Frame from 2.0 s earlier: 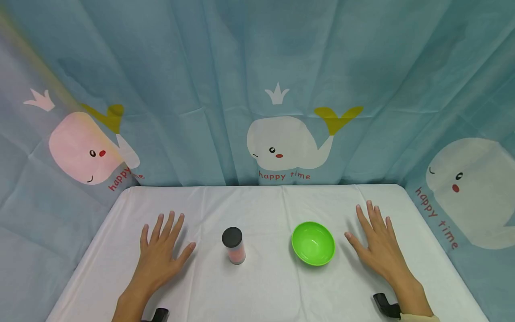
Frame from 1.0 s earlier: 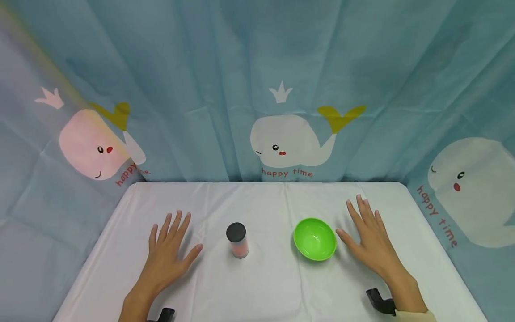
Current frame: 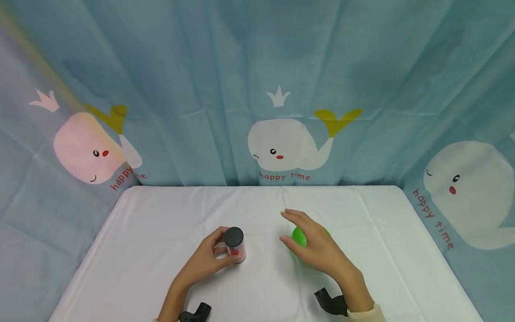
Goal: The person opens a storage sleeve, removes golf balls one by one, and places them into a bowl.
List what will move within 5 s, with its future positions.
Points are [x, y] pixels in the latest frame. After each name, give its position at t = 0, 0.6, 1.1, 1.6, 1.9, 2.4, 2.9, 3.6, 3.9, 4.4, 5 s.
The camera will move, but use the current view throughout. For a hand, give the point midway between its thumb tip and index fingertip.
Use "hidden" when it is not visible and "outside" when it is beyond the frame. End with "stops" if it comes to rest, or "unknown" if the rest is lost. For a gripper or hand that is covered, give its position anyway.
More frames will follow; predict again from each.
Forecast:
clear plastic golf ball tube: [236, 249] [237, 247] [236, 243] [236, 242] [235, 246] [238, 247] [234, 245] [233, 245] [232, 246] [231, 242] [227, 241]
black round tube cap: [233, 237] [234, 236] [246, 235] [257, 240] [257, 246] [259, 246] [257, 243] [256, 245] [256, 245] [259, 235] [254, 241]
blue golf ball: hidden hidden [239, 239] [246, 241] [246, 246] [249, 246] [247, 244] [245, 244] [244, 245] [241, 239] [238, 237]
orange golf ball: [236, 250] [236, 250] [233, 245] [234, 243] [232, 246] [235, 247] [233, 245] [231, 246] [229, 246] [227, 243] [223, 241]
orange golf ball: hidden hidden [226, 250] [222, 245] [221, 247] [223, 249] [219, 248] [217, 249] [217, 249] [213, 248] [211, 247]
right hand: [277, 228] [255, 233] [246, 236] [245, 244] [245, 250] [249, 251] [247, 248] [245, 249] [246, 250] [249, 240] [245, 246]

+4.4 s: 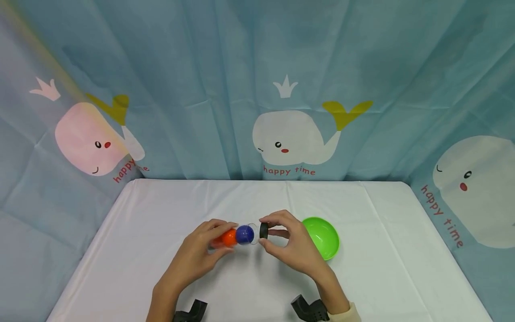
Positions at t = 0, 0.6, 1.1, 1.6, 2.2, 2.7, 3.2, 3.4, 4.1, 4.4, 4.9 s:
orange golf ball: [216, 242] [214, 242] [215, 242] [215, 242] [216, 242] [215, 241] [215, 239] [213, 236] [209, 228] stops

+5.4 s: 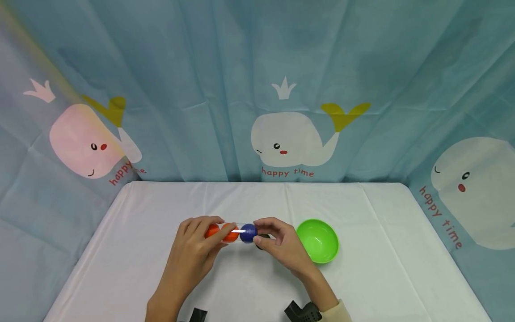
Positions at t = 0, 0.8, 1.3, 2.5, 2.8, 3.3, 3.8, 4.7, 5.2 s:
blue golf ball: [249, 233] [256, 232] [267, 227] [313, 225] [316, 227] [316, 231] [313, 234] hidden hidden
left hand: [223, 239] [225, 237] [225, 237] [228, 237] [228, 238] [229, 238] [227, 238] [232, 241] [235, 241]
right hand: [247, 234] [252, 232] [263, 227] [308, 228] [311, 229] [311, 234] [307, 237] [293, 225] [279, 229]

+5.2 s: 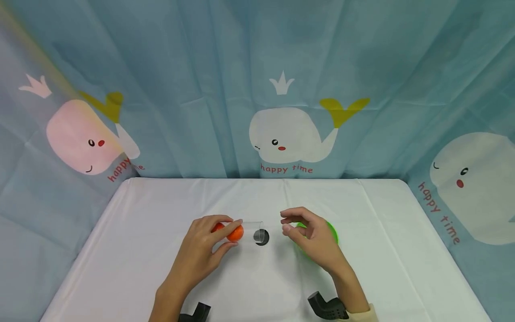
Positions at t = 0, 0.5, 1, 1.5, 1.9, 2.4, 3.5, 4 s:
orange golf ball: [235, 233] [232, 231] [232, 230] [229, 230] [235, 231] [252, 232] [259, 233] [262, 232]
orange golf ball: [218, 229] [215, 228] [215, 228] [213, 228] [215, 229] [232, 232] [240, 231] [241, 232]
right hand: [277, 225] [261, 230] [255, 231] [253, 231] [252, 232] [254, 232] stops

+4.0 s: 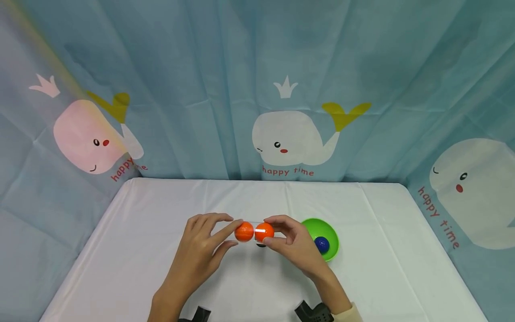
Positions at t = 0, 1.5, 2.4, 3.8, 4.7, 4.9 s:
orange golf ball: [264, 233] [307, 221] [314, 224] [311, 247] stops
orange golf ball: [244, 232] [218, 228] [220, 229] [221, 231] [214, 228] [215, 229]
right hand: [259, 233] [302, 221] [306, 225] [304, 222] [268, 228] [261, 230]

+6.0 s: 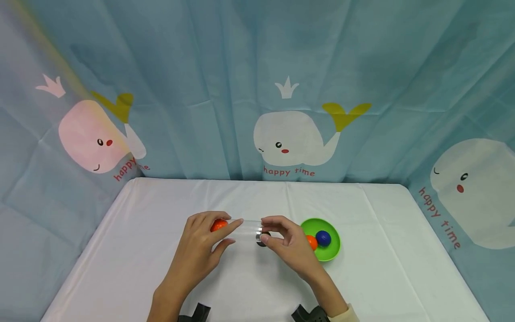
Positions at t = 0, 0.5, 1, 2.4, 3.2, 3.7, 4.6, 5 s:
orange golf ball: [220, 227] [245, 231] [258, 231] [259, 230] [264, 229] [285, 220] [318, 213] [319, 215]
right hand: [255, 231] [255, 232] [255, 231] [255, 231] [260, 228] [284, 220] [317, 213] [317, 215]

